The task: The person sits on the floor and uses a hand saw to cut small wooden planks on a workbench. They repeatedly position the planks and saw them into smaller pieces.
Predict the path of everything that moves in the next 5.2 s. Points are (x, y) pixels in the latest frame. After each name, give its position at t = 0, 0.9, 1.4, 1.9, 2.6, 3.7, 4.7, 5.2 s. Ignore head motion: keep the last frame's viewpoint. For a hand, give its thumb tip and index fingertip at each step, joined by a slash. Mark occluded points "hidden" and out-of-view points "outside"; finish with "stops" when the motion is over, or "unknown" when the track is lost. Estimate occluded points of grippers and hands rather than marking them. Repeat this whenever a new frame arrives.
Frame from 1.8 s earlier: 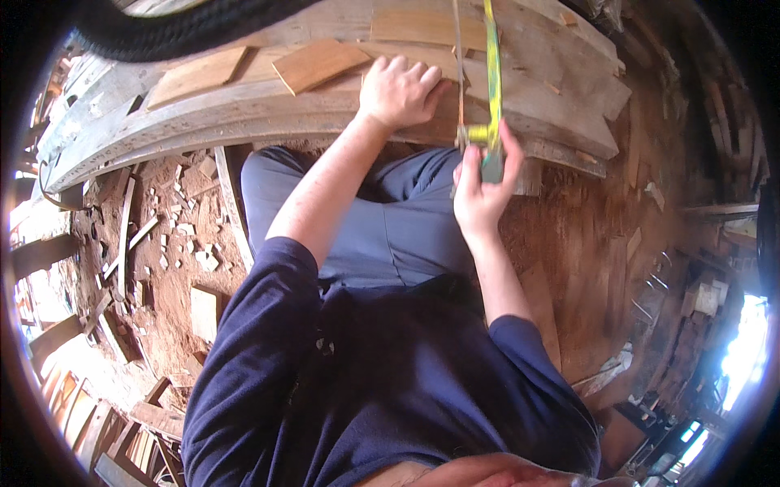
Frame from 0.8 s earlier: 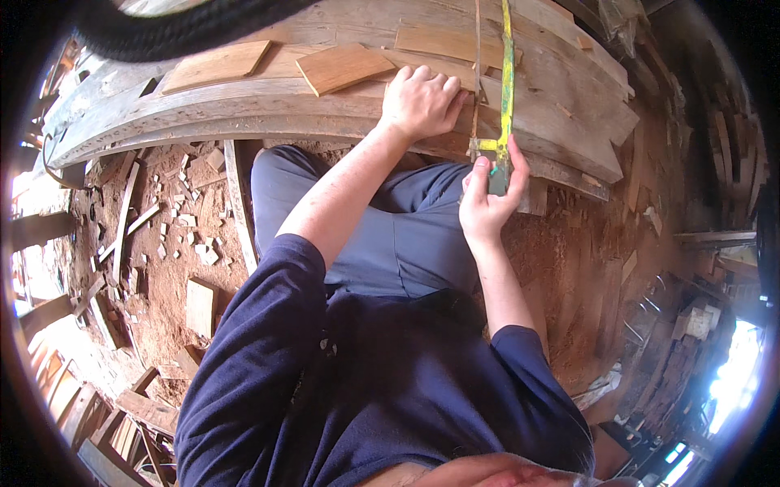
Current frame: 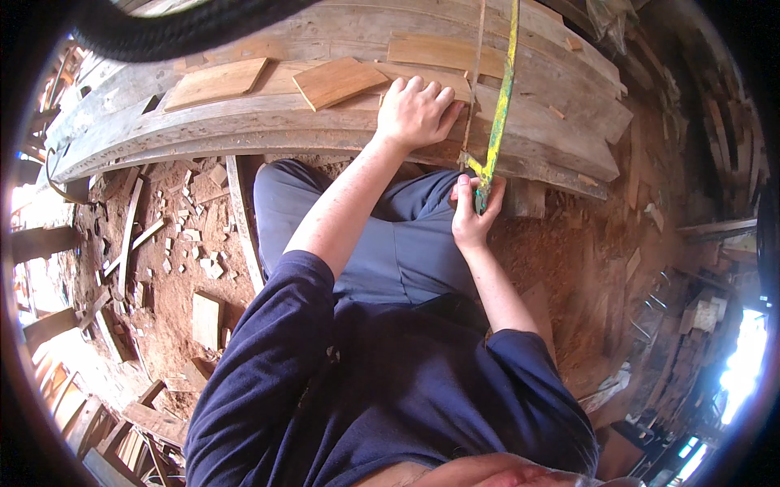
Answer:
yellow-green hacksaw: (502, 107) (495, 105) (501, 109) (498, 105) (509, 102) (531, 71) (530, 64) (528, 58)
left hand: (457, 106)/(439, 102) (456, 106)/(438, 102) (457, 107)/(440, 102) (458, 104)/(438, 101) (455, 100)/(435, 99) (477, 71)/(475, 2) (415, 404)/(565, 213) unknown
right hand: (461, 179)/(474, 180) (467, 179)/(469, 197) (467, 183)/(470, 201) (472, 174)/(473, 192) (486, 165)/(490, 183) (525, 90)/(531, 101) stops

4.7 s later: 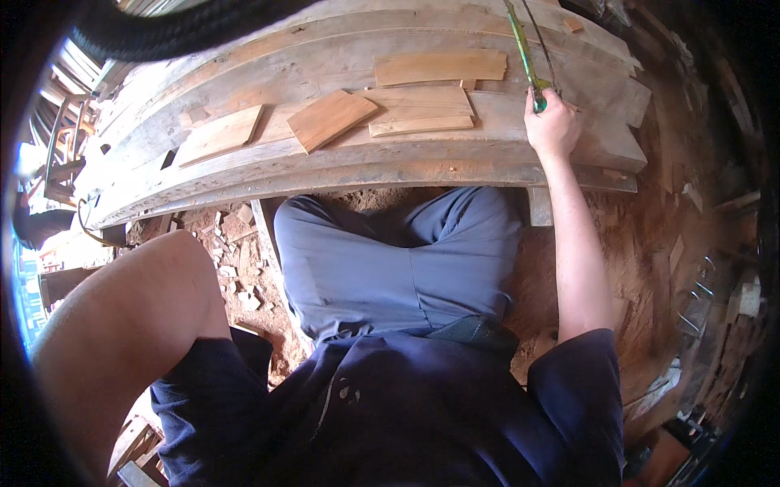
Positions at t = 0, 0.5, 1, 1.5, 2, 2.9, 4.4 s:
yellow-green hacksaw: (528, 58) (525, 52) (524, 48) (525, 48) (526, 49) (528, 59) (533, 76)
narrow wooden strip: (422, 124) (422, 124) (422, 124) (422, 124) (422, 124) (426, 123) (403, 128)

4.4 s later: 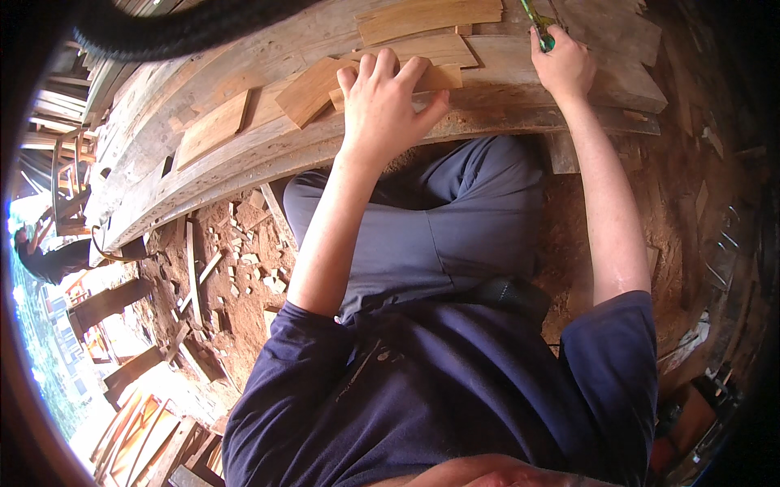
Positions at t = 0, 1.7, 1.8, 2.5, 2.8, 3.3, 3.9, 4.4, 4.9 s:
yellow-green hacksaw: (533, 15) (532, 18) (531, 18) (536, 16) (533, 13) (533, 12) outside stops
narrow wooden strip: (397, 84) (411, 78) (412, 79) (424, 69) (422, 64) (400, 96) (411, 59) (400, 43) (400, 43)
short wide brown plank: (312, 90) (312, 90) (312, 90) (312, 90) (312, 90) (312, 90) (312, 90) (321, 84) (316, 71)
left hand: (439, 95)/(420, 66) (437, 83)/(437, 69) (437, 88)/(438, 74) (443, 84)/(448, 67) (443, 78)/(458, 51) (406, 100)/(396, 85) (408, 76)/(404, 57) (352, 96)/(302, 65) (340, 76)/(304, 41)

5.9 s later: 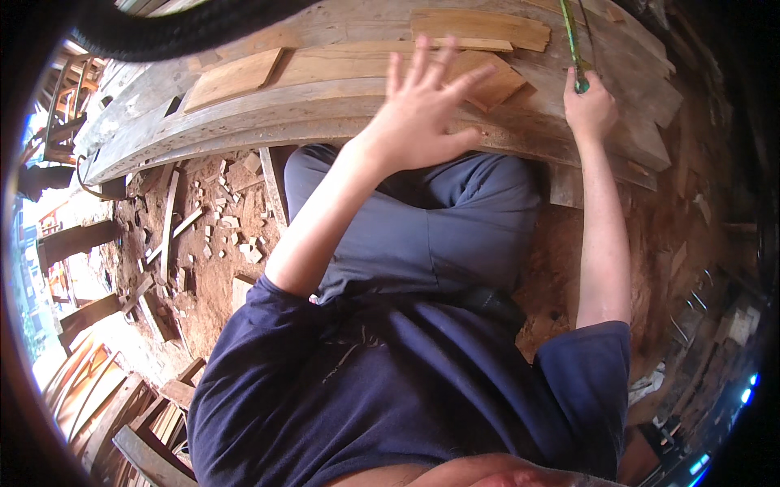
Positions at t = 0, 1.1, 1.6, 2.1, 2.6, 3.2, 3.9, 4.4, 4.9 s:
yellow-green hacksaw: (572, 37) (572, 30) (573, 37) (572, 39) (572, 39) (571, 46) (571, 32) (609, 50) (567, 32)
short wide brown plank: (484, 78) (484, 78) (484, 78) (484, 78) (481, 79) (446, 52) (466, 57) stops
longer pale wooden plank: (233, 78) (309, 66) (343, 61) (269, 53) (266, 69) stops
left hand: (465, 118)/(472, 61) (275, 81)/(287, 42) (346, 38)/(361, 11) (291, 54)/(282, 36) (487, 125)/(500, 73) (427, 42)/(410, 32) (471, 60)/(455, 51) (475, 67)/(468, 47) (474, 70)/(466, 51)
right hand: (570, 70)/(581, 73) (571, 69)/(582, 75) (571, 70)/(582, 74) (567, 69)/(581, 73) (568, 69)/(580, 72) (566, 68)/(577, 71) (566, 66)/(579, 71) (584, 96)/(585, 111) (550, 107)/(550, 124)

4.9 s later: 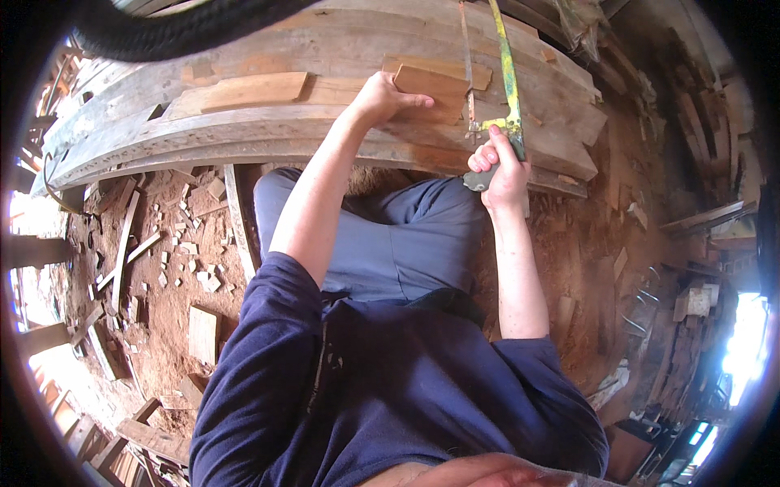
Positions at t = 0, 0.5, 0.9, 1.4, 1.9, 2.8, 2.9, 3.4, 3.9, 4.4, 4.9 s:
yellow-green hacksaw: (507, 71) (503, 85) (499, 93) (497, 102) (498, 117) (503, 100) (499, 100) (498, 116) (519, 129) (504, 105) (549, 103)
left hand: (431, 105)/(424, 90) (430, 105)/(423, 92) (424, 74)/(413, 63) (460, 68)/(435, 78) (456, 63)/(433, 77) (461, 64)/(435, 78) (461, 64)/(439, 78) (454, 58)/(435, 74) (458, 62)/(431, 78) stops
right hand: (492, 127)/(493, 140) (488, 122)/(492, 145) (475, 130)/(478, 148) (471, 133)/(476, 149) (472, 157)/(475, 175) (472, 126)/(482, 137) (468, 127)/(478, 139) (470, 161)/(479, 176) (498, 183)/(505, 204) (469, 142)/(480, 155) (502, 123)/(508, 139)

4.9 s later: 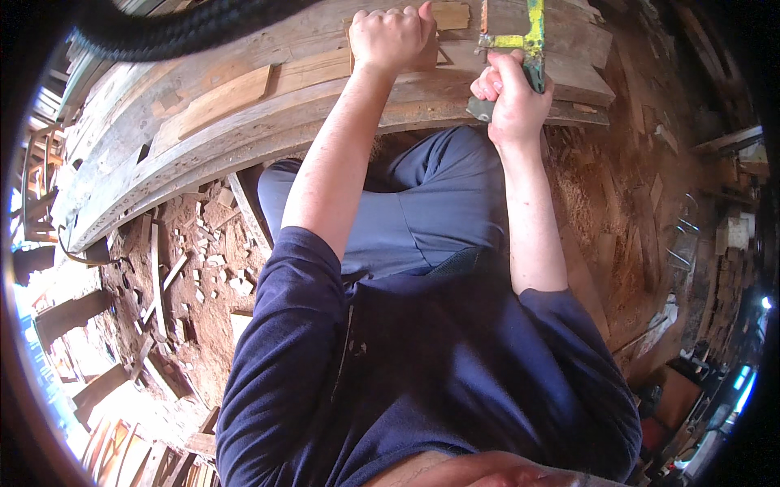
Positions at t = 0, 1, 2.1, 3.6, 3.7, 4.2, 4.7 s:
yellow-green hacksaw: (534, 24) (471, 40) (484, 85) (471, 71) (480, 86) (465, 42) (482, 81)
left hand: (424, 8)/(402, 29) (420, 5)/(398, 26) outside/(390, 24) stops
right hand: (486, 58)/(496, 75) (446, 88)/(459, 96) (463, 148)/(475, 162) (447, 125)/(459, 131) (457, 147)/(469, 156) (441, 78)/(450, 88) (463, 143)/(473, 158)

